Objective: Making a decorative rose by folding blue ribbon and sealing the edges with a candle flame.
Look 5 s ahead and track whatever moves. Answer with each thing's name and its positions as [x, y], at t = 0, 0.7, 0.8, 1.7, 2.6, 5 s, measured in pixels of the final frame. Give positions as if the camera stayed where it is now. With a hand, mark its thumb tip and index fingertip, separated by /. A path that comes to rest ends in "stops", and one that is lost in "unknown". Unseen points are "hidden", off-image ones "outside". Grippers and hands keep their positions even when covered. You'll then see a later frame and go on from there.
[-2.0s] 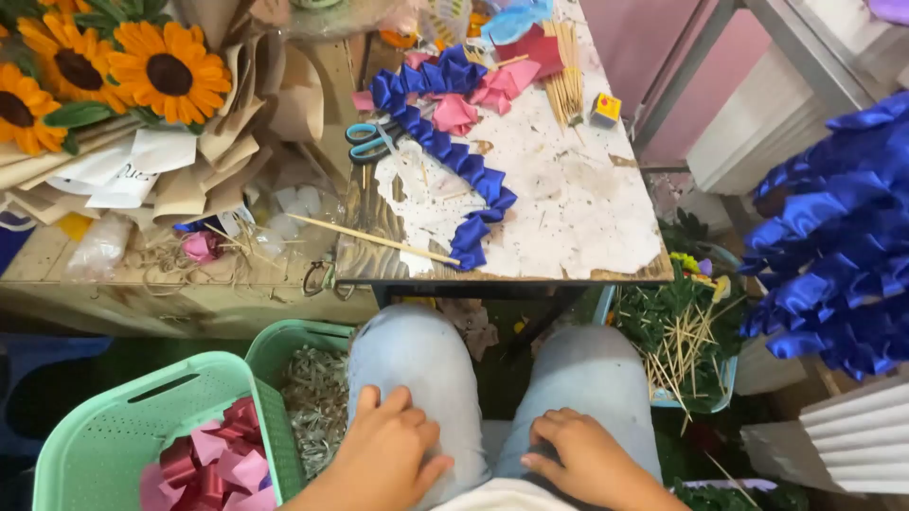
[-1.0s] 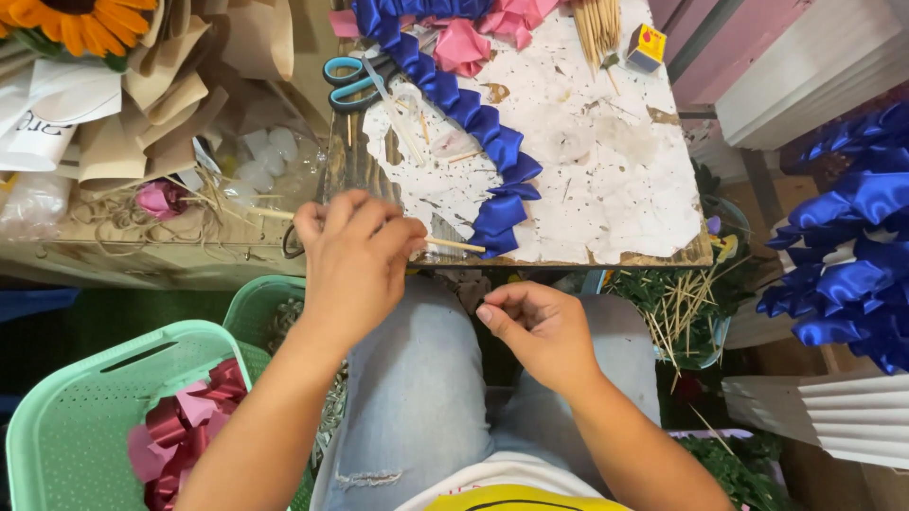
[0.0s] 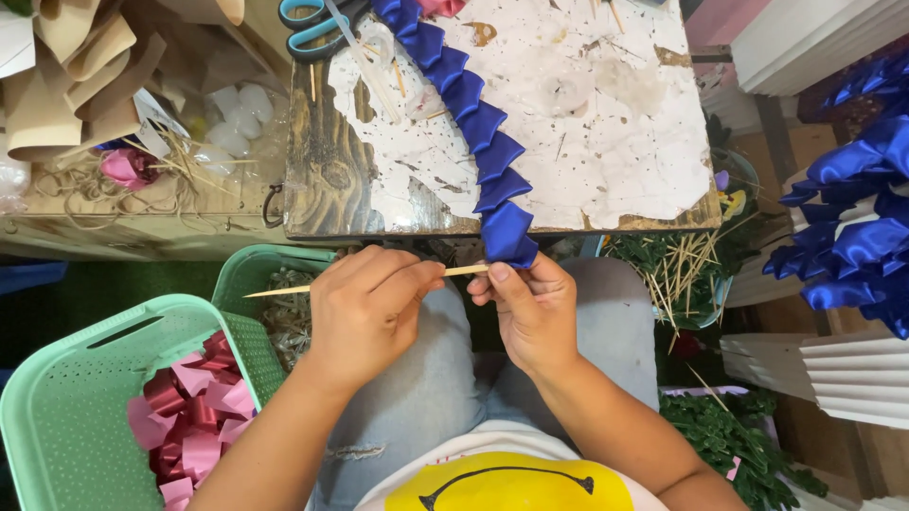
folded blue ribbon strip: [480, 125] [448, 81] [425, 54] [290, 55] [279, 30] outside
long wooden skewer: [372, 281] [337, 256] [337, 252] [268, 242] [292, 257] [315, 201]
white ribbon scrap: [423, 102] [423, 102] [423, 102] [419, 72] hidden hidden
left hand: [430, 271]/[442, 270] [400, 247]/[408, 252] [402, 243]/[406, 246] [333, 234]/[333, 232] [356, 256]/[356, 253] [376, 196]/[382, 189]
right hand: [495, 268]/[490, 264] [497, 100]/[506, 88] [439, 65]/[453, 22] [433, 121]/[418, 85] [445, 6]/[444, 2] outside

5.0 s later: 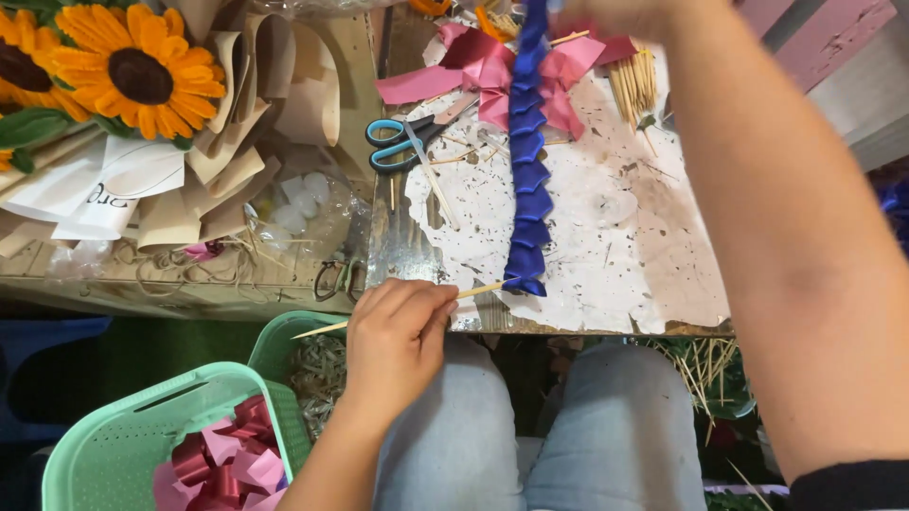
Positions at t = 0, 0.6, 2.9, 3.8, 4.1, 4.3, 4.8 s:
folded blue ribbon strip: [527, 142] [512, 130] [527, 138] [531, 176] [538, 158] [548, 160] [548, 156]
long wooden skewer: [401, 309] [397, 287] [401, 289] [420, 318] [437, 303] stops
translucent glue stick: [429, 170] [429, 170] [429, 170] [429, 170] [429, 170] [425, 143] [416, 82]
folded pink ribbon bunch: [565, 78] [562, 51] [585, 47] stops
left hand: [448, 302]/[453, 296] [429, 291]/[431, 282] [431, 288]/[433, 279] [458, 291]/[455, 296] [420, 176]/[440, 161] [406, 157]/[433, 142] [419, 88]/[423, 104]
right hand: [545, 23]/[575, 22] [561, 79]/[560, 49] unknown

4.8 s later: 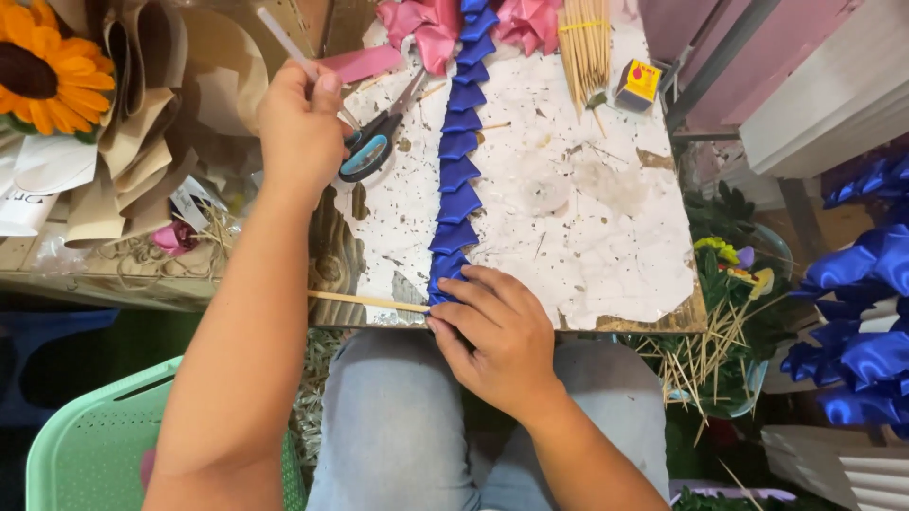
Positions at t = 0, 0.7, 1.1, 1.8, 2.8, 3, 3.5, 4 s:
folded blue ribbon strip: [459, 142] [454, 146] [458, 154] [458, 175] [455, 130] stops
yellow matchbox: [638, 85] [638, 85] [638, 85] [638, 85] [707, 28] [690, 157] [577, 184] [563, 205]
translucent glue stick: [304, 65] [399, 103] [366, 60] hidden hidden hidden [392, 112] [392, 112]
left hand: [329, 73]/[335, 90] [366, 119]/[377, 126] [354, 104]/[356, 107] [313, 76]/[314, 73] [412, 101]/[391, 92] [437, 90]/[423, 79] [589, 178]/[584, 160] [586, 186]/[565, 180]
right hand: [432, 310]/[437, 312] [430, 313]/[431, 314] [427, 315]/[430, 317] [425, 317]/[428, 305] [659, 43]/[717, 6] [641, 165]/[744, 94] [571, 223]/[677, 169] [587, 222]/[617, 184]

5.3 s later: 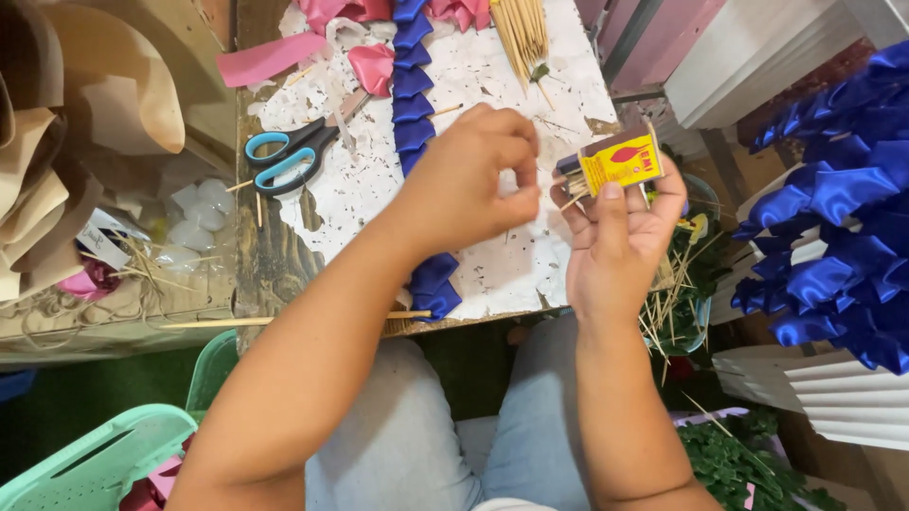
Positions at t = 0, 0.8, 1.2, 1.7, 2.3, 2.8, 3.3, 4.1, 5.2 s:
yellow matchbox: [619, 163] [561, 185] [569, 180] [548, 184] [586, 171] [591, 170] [591, 167] [602, 162] [600, 149]
matchstick: hidden [529, 190] [498, 135] [506, 122] [489, 160] [487, 160] [489, 162] [447, 97] [547, 457]
left hand: [539, 187]/[521, 190] [523, 190]/[523, 186] [484, 133]/[490, 133] [490, 135]/[493, 144] [452, 145]/[479, 153] [447, 148]/[476, 156] [460, 152]/[479, 158] [460, 93]/[455, 87] [509, 435]/[534, 439]
right hand: [613, 185]/[653, 158] [578, 187]/[590, 161] [584, 182]/[591, 153] [572, 180]/[575, 155] [608, 173]/[618, 147] [611, 175]/[622, 147] [610, 176]/[624, 145] [615, 173]/[637, 143] [606, 164]/[635, 140]

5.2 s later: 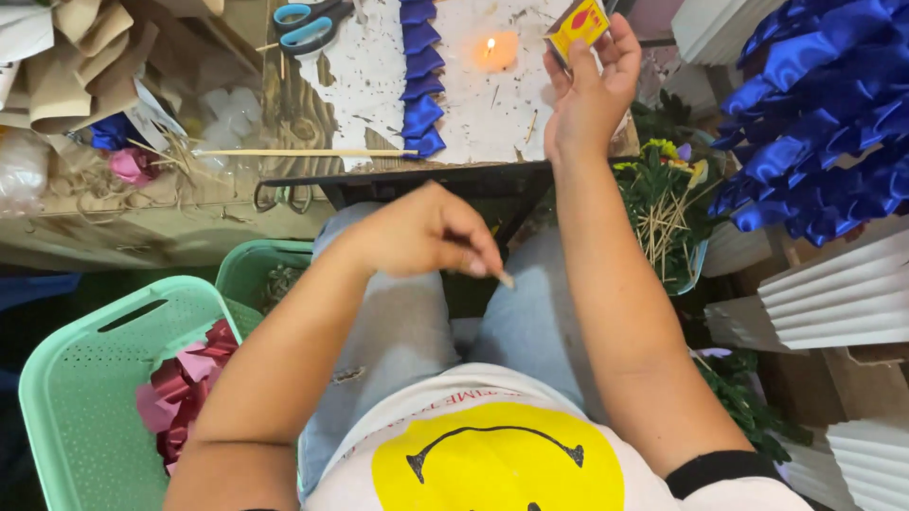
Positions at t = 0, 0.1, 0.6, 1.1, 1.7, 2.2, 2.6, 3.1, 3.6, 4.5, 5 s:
folded blue ribbon strip: [420, 68] [420, 68] [420, 68] [420, 68] [420, 68] [420, 68] [420, 68] [420, 68] [420, 68] outside [411, 0]
yellow matchbox: [577, 28] [575, 31] [564, 53] outside outside stops
left hand: [474, 260]/[494, 261] [477, 287]/[492, 286] [436, 240]/[449, 241] [422, 272]/[422, 264] [417, 312]/[389, 298] [413, 303]/[387, 308] [411, 294]/[389, 303] [419, 296]/[392, 308] [420, 301]/[394, 285] outside outside
right hand: [581, 44]/[610, 24] [581, 46]/[610, 25] [575, 47]/[598, 36] outside [552, 46]/[552, 26] [536, 114]/[533, 116] unknown

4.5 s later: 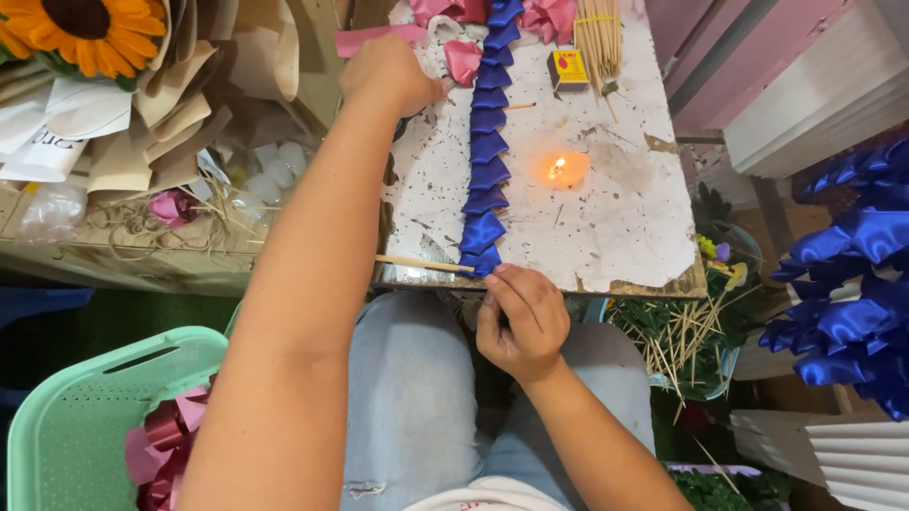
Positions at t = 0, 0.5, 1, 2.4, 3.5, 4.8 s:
folded blue ribbon strip: [487, 128] [490, 130] [494, 181] [492, 186] [497, 169] [490, 163]
translucent glue stick: [432, 61] [439, 33] [537, 91] [540, 98] [460, 154] [445, 242]
left hand: [445, 84]/[402, 71] [450, 36]/[436, 40] [558, 129]/[549, 118] [559, 132]/[551, 119] [473, 175]/[466, 153] [458, 247]/[463, 244]
right hand: [497, 290]/[490, 280] [505, 286]/[492, 278] [498, 285]/[484, 278] [495, 292]/[478, 286] [490, 294]/[482, 281] [493, 231]/[485, 221]

